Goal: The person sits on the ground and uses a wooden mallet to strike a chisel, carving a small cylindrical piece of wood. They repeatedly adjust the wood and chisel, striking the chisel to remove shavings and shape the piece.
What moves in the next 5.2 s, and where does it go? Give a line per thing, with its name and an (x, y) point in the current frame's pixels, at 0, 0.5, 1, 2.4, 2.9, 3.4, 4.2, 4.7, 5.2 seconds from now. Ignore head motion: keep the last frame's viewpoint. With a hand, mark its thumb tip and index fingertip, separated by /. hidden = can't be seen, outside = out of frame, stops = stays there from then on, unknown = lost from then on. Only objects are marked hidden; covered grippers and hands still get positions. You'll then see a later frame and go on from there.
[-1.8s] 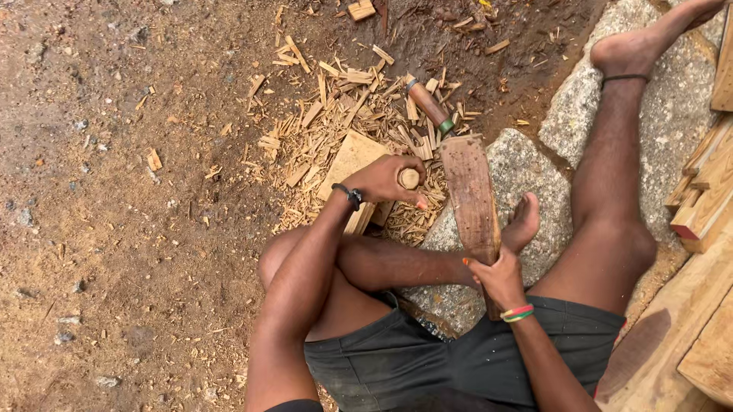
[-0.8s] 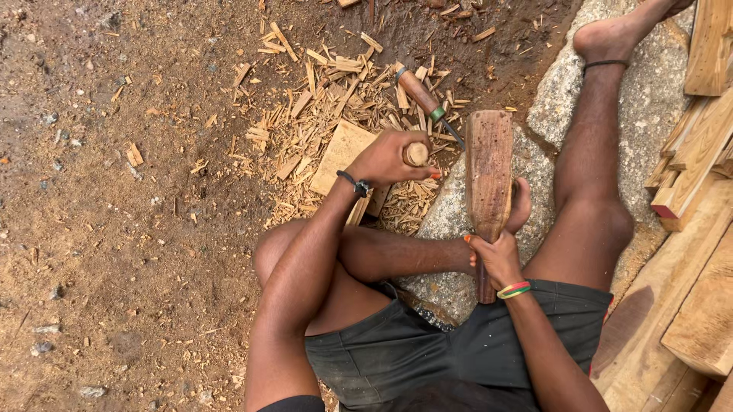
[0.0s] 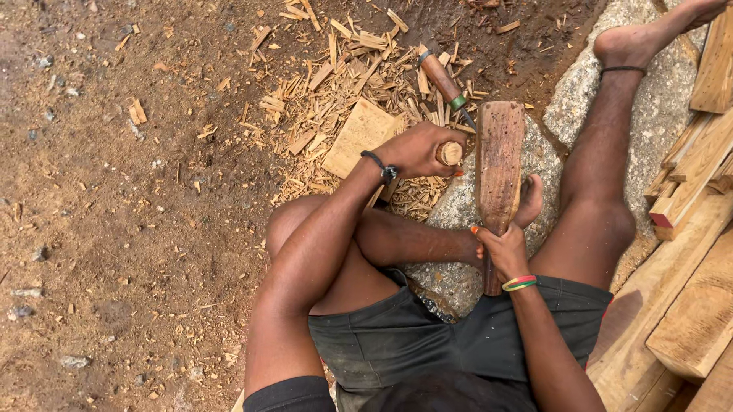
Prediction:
chisel with pale-topped wooden handle: (448, 154) (450, 161) (453, 153) (458, 137) (462, 155) (461, 146) (456, 133) (457, 148) (458, 142)
left hand: (460, 176)/(461, 149) (458, 183)/(469, 154) (462, 176)/(470, 144) (466, 162)/(472, 128) (464, 173)/(474, 148) (470, 169)/(478, 137) (467, 155)/(468, 134) (466, 169)/(472, 135) (469, 164)/(474, 130)

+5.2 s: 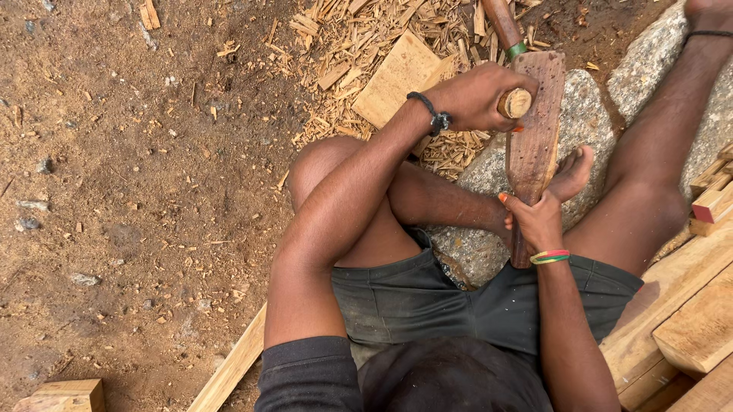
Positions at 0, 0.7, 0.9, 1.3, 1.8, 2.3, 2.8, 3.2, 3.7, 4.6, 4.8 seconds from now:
wooden mallet: (533, 144) (533, 145) (532, 145) (531, 146) (529, 148) (529, 147) (528, 147) (528, 141) (535, 137) (486, 94) (486, 94)
chisel with pale-topped wooden handle: (513, 104) (515, 112) (512, 112) (515, 114) (513, 112) (512, 108) (513, 114) (509, 118) (474, 63) (498, 169) (641, 125)
left hand: (521, 132)/(536, 91) (523, 136)/(537, 96) (519, 141)/(534, 99) (523, 143)/(541, 100) (519, 138)/(535, 98) (519, 132)/(532, 93) (516, 137)/(532, 103) (507, 140)/(527, 106) (472, 75)/(477, 48) (435, 262)/(398, 174) (279, 269)/(221, 227)
right hand: (504, 195)/(516, 197) (504, 195)/(516, 197) (504, 195)/(515, 197) (503, 198)/(514, 201) (502, 197)/(514, 199) (502, 197)/(516, 200) (501, 197)/(514, 199) (500, 192)/(512, 191) (501, 191)/(513, 195) (480, 190)/(480, 167) (591, 159)/(595, 151)

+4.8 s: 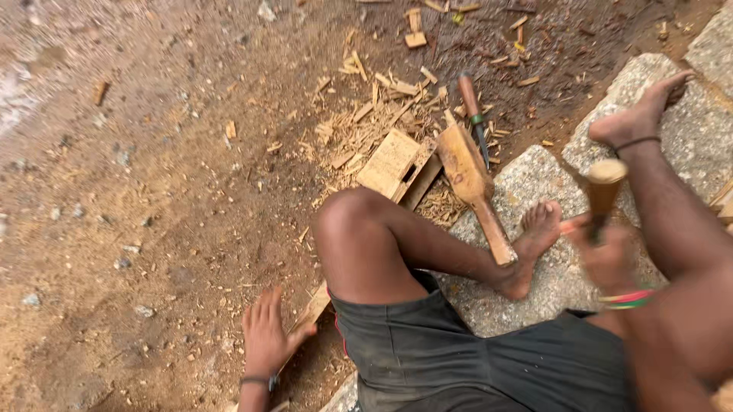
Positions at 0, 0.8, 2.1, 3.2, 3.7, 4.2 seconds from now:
wooden mallet: (468, 180) (468, 180) (468, 180) (476, 183) (472, 188) (653, 203)
chisel with pale-topped wooden handle: (601, 204) (481, 55) (462, 177) (474, 189) stops
left hand: (315, 327)/(277, 282) (300, 346)/(283, 327) (474, 199)/(475, 178) (483, 211)/(483, 185) (479, 206)/(478, 182) (479, 203)/(481, 180)
right hand: (569, 232)/(574, 227) (461, 87)/(472, 92) (481, 215)/(495, 207) (467, 237)/(480, 243) (465, 233)/(482, 234) (544, 266)/(558, 262)

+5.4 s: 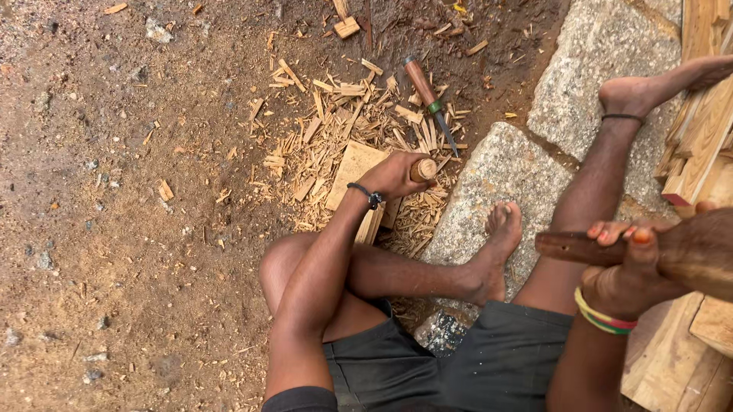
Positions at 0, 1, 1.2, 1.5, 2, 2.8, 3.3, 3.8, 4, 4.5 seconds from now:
wooden mallet: (693, 252) (456, 184) (501, 163) (448, 188) (436, 205) (522, 156) stops
chisel with pale-topped wooden handle: (421, 171) (402, 173) (398, 174) hidden hidden (377, 162) (388, 170) (415, 170) (419, 174) (409, 177)
left hand: (435, 189)/(431, 168) (409, 195)/(408, 166) (413, 190)/(414, 170) (405, 190)/(407, 158) (403, 187)/(401, 173) (402, 174)/(391, 167) (409, 179)/(400, 175) (428, 184)/(425, 160) (428, 188)/(430, 162) (405, 197)/(406, 184)
right hand: (631, 237)/(664, 226) (479, 229)/(509, 186) (493, 216)/(527, 190) (475, 229)/(502, 191) (472, 221)/(492, 196) (556, 210)/(594, 200) (546, 201)/(553, 195) (562, 165)/(560, 165) (557, 113)/(558, 110) (347, 134)/(362, 145)

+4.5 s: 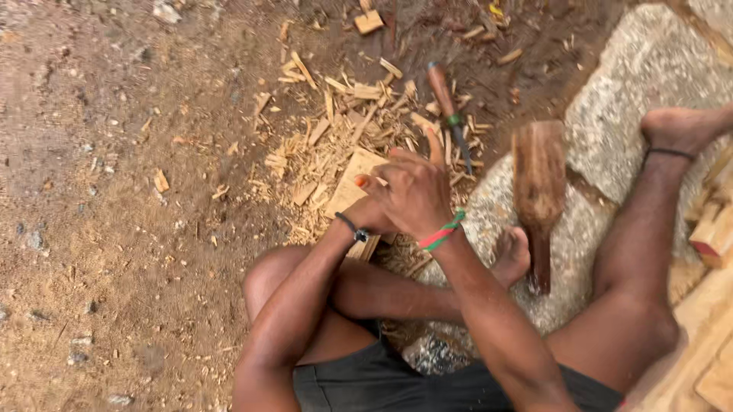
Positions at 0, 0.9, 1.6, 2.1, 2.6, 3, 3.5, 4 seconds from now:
chisel with pale-topped wooden handle: (419, 206) (401, 208) (379, 196) (361, 186) (396, 199) (408, 209) (395, 219) (406, 220)
left hand: (412, 225)/(414, 210) (404, 221)/(406, 209) (392, 224)/(394, 216) (388, 192)/(378, 189) (416, 215)/(405, 207) (427, 222)/(422, 203) (412, 236)/(412, 223) (409, 235)/(412, 220)
right hand: (359, 175)/(373, 181) (492, 179)/(458, 154) (348, 205)/(374, 217) (486, 201)/(459, 195) (468, 201)/(455, 189) (553, 182)/(531, 144) (397, 191)/(403, 194) (485, 207)/(441, 169)

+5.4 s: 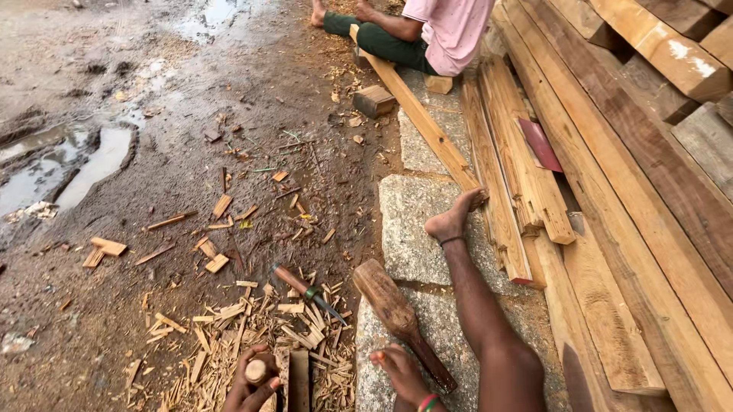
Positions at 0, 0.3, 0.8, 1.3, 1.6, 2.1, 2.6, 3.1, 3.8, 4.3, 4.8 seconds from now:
wooden mallet: (395, 314) (395, 314) (395, 314) (391, 313) (393, 310) (388, 312) (390, 307) (388, 305) (378, 289) (358, 296) (267, 361)
chisel with pale-topped wooden handle: (259, 370) (261, 370) (229, 372) (246, 366) (255, 363) (279, 375) (266, 385) (258, 375) (267, 368) (268, 368) hidden
left hand: (276, 376)/(262, 347) (272, 387)/(259, 367) (256, 356)/(242, 359) (271, 352)/(262, 356) (277, 353)/(269, 355) (299, 374)/(289, 373) (291, 381)/(280, 377) (285, 370)/(276, 368) (292, 367)/(280, 365) (291, 368)/(280, 365) (299, 367)/(294, 349)
right hand: (375, 353)/(367, 357) (379, 365)/(372, 360) (411, 332)/(411, 332) (406, 339)/(433, 324) (404, 342)/(432, 320) (399, 342)/(425, 323) (405, 343)/(425, 330) (407, 340)/(424, 326) (392, 328)/(404, 305) (369, 362)/(388, 331) (348, 377)/(335, 316)

